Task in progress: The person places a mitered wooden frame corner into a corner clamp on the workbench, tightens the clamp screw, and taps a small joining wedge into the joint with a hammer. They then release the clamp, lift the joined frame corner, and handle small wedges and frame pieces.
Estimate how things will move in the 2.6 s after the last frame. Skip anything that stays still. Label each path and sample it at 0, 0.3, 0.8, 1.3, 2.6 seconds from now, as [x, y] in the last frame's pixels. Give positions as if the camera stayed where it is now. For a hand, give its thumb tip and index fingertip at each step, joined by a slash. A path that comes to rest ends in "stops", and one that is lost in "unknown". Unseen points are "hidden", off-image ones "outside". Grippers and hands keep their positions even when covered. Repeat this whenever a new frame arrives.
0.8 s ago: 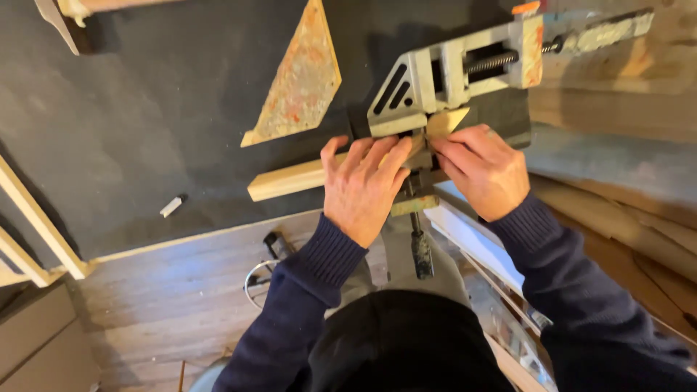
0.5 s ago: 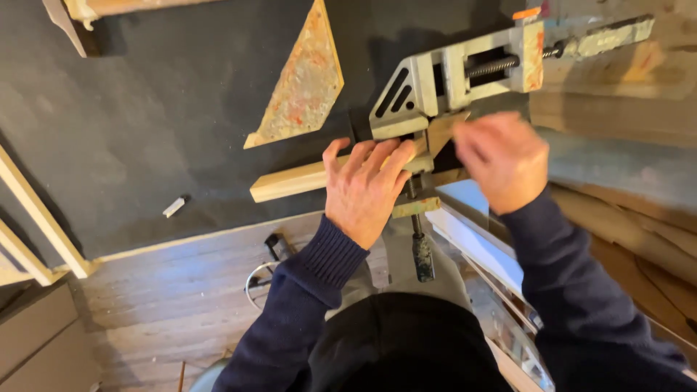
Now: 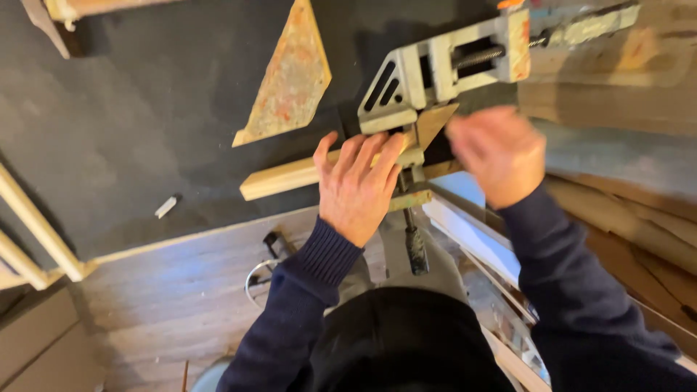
small metal utility blade: hidden [454, 143] [432, 222] [366, 288] [184, 240]
left hand: [398, 166]/[401, 133] [398, 171]/[399, 137] [432, 244]/[428, 235] [250, 290]/[267, 300] [190, 336]/[197, 329]
right hand: [453, 142]/[453, 131] [461, 165]/[460, 151] [453, 233]/[446, 222] [380, 295]/[368, 280] [189, 244]/[186, 232]

